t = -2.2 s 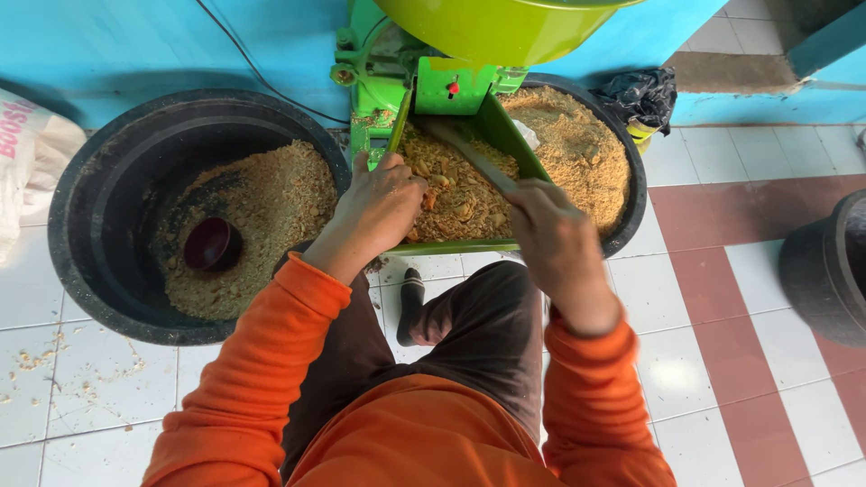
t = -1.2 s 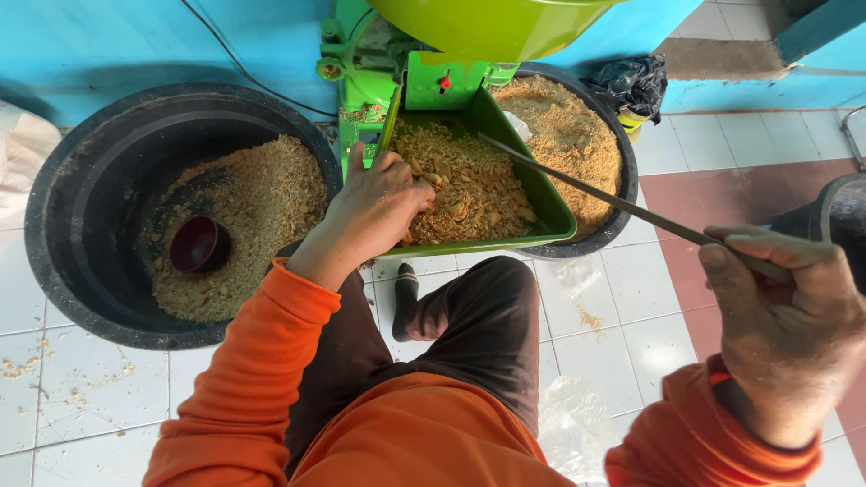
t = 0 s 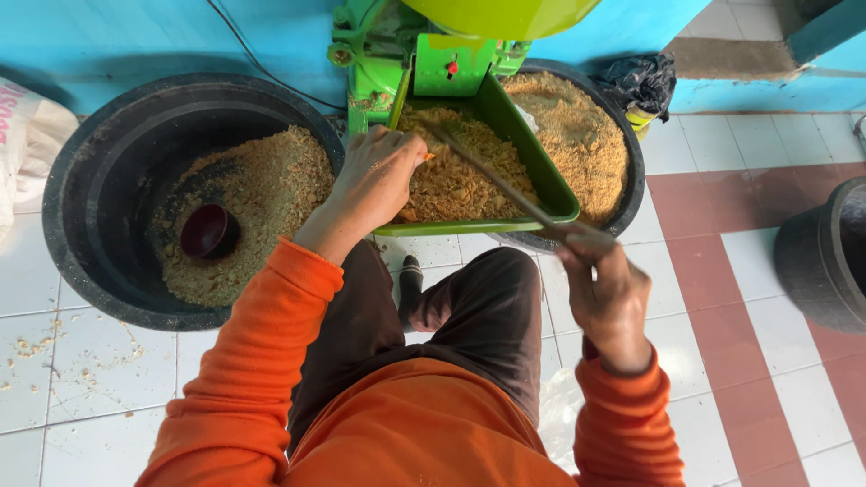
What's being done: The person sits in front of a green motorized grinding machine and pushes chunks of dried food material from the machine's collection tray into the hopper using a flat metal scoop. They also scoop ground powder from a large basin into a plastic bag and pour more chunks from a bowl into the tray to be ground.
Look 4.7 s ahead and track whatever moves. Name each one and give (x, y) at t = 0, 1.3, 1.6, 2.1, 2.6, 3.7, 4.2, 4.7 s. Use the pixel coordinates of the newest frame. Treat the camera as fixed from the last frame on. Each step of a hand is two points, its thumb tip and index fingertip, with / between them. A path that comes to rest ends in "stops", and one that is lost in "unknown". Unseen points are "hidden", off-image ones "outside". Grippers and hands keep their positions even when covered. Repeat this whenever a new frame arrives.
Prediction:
long flat metal scoop: (498, 183) (523, 166) (531, 165) (501, 140) (530, 153) (602, 200) (614, 205) (548, 177)
left hand: (410, 162)/(420, 156) (408, 180)/(428, 168) (413, 183)/(430, 173) (410, 182)/(425, 177) (411, 182)/(427, 173) (425, 189)/(425, 183) stops
right hand: (565, 245)/(584, 242) (559, 205)/(574, 205) (565, 189)/(593, 187) (515, 173)/(526, 165) (585, 201)/(598, 198) (682, 238)/(707, 230) (691, 232)/(710, 223) (597, 205)/(612, 204)

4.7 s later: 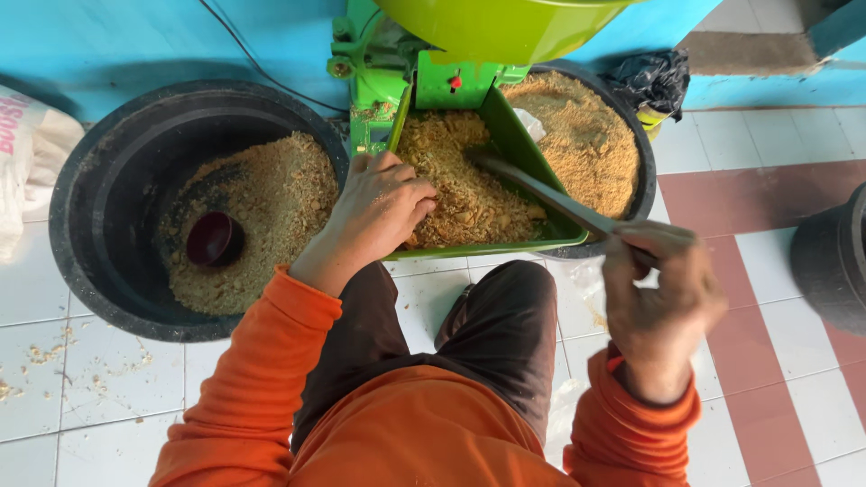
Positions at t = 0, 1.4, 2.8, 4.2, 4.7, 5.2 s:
long flat metal scoop: (555, 199) (505, 155) (538, 176) (534, 174) (486, 173) (613, 213)
left hand: (430, 205)/(427, 197) (431, 207)/(426, 192) (430, 194)/(427, 177) (430, 209)/(429, 199) stops
right hand: (607, 228)/(622, 229) (532, 191)/(533, 177) (586, 210)/(597, 211) (577, 210)/(588, 205) (520, 212)/(528, 209) (695, 264)/(712, 254)

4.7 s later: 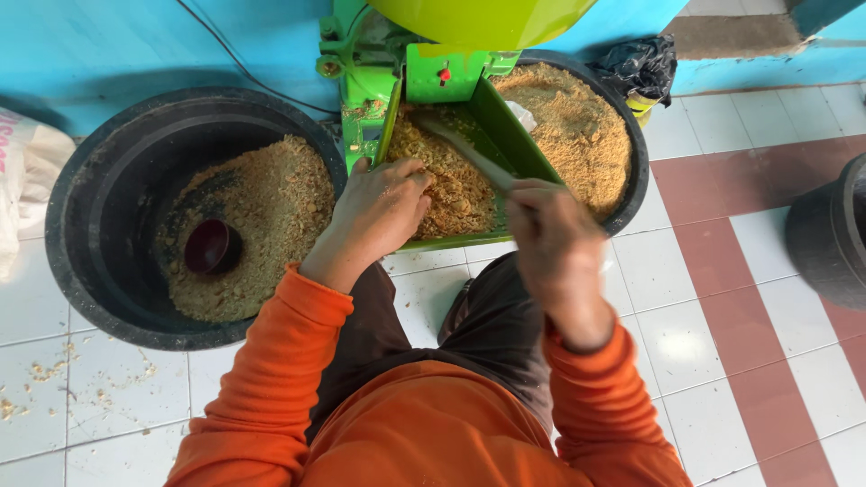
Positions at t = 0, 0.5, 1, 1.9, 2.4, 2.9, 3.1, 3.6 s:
long flat metal scoop: (480, 162) (607, 195) (524, 164) (629, 228) (487, 150) (511, 166) (488, 153) (489, 146)
left hand: (424, 202)/(427, 182) (419, 203)/(427, 187) (417, 200)/(424, 191) (438, 208)/(441, 196) (430, 201)/(434, 189) (426, 196)/(416, 190) (418, 196)/(412, 194) (399, 165)/(396, 172)
right hand: (516, 199)/(524, 196) (690, 240)/(707, 229) (573, 208)/(579, 203) (712, 256)/(722, 238) (509, 183)/(514, 176) (576, 190)/(582, 179) (533, 181)/(537, 167) (519, 179)/(522, 169)

